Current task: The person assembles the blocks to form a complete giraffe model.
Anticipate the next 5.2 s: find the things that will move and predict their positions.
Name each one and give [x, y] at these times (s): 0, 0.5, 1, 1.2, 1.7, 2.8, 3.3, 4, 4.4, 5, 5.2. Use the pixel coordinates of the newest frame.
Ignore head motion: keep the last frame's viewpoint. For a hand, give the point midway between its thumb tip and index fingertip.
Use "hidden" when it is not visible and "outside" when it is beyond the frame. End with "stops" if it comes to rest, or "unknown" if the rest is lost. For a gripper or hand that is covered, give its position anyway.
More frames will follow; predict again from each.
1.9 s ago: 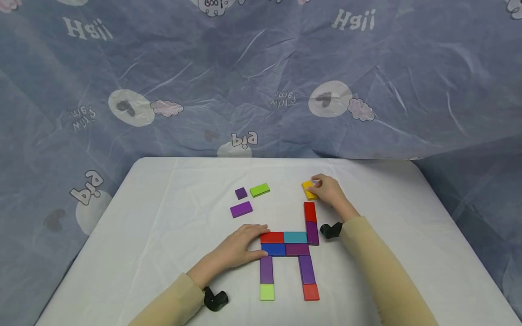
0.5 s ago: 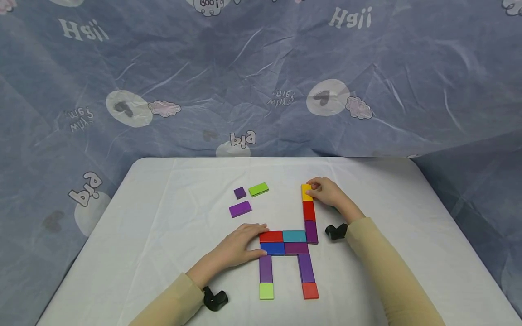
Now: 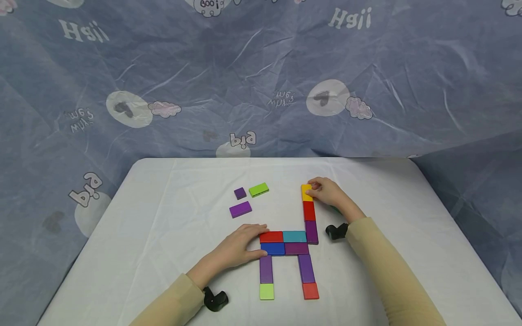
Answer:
lime green rectangular block: [259, 189] [259, 189] [260, 192] [261, 194] [287, 173] [309, 176] [306, 177] stops
right hand: [314, 187] [285, 179] [264, 194] [267, 196] [293, 176] [319, 173] [314, 174] [310, 171] [267, 176] [246, 193] [247, 194]

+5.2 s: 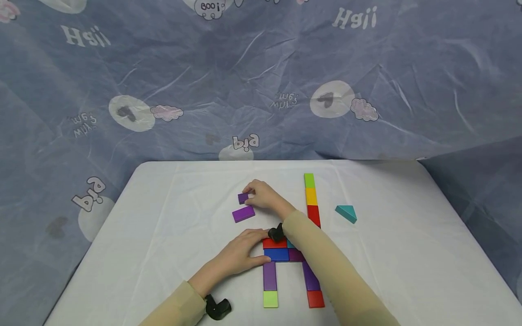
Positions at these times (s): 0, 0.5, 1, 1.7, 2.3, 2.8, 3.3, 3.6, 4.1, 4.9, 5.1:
small purple square block: [243, 197] [252, 193] [296, 167] [326, 175] [323, 174] [314, 171] [308, 170] stops
teal triangular block: [347, 213] [347, 213] [347, 213] [347, 213] [347, 213] [347, 213] [347, 213] [347, 213] [347, 213] [344, 204] [340, 187]
right hand: [250, 198] [261, 194] [304, 170] [334, 177] [331, 175] [321, 172] [316, 173] [315, 173] [330, 181] [347, 203] [343, 187]

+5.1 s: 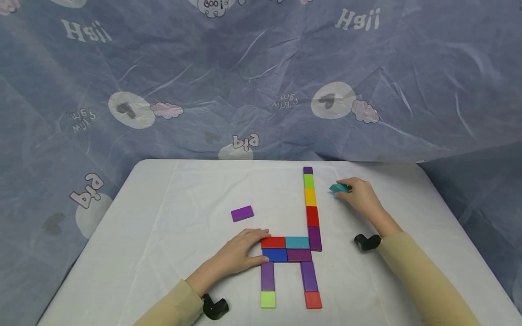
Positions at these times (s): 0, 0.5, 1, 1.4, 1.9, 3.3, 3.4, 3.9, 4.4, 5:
teal triangular block: [340, 188] [326, 171] stops
right hand: [343, 188] [332, 172] [331, 171] [332, 171] [330, 170] [318, 212] stops

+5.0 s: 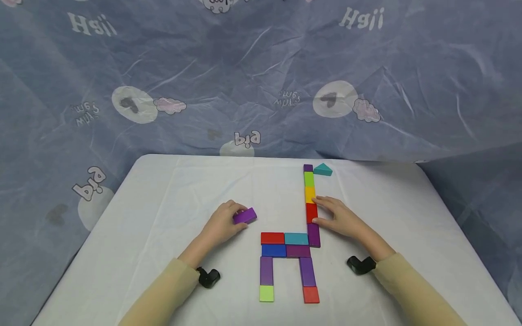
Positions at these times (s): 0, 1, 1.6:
purple rectangular block: [245, 216] [247, 240] hidden
left hand: [252, 219] [253, 243] unknown

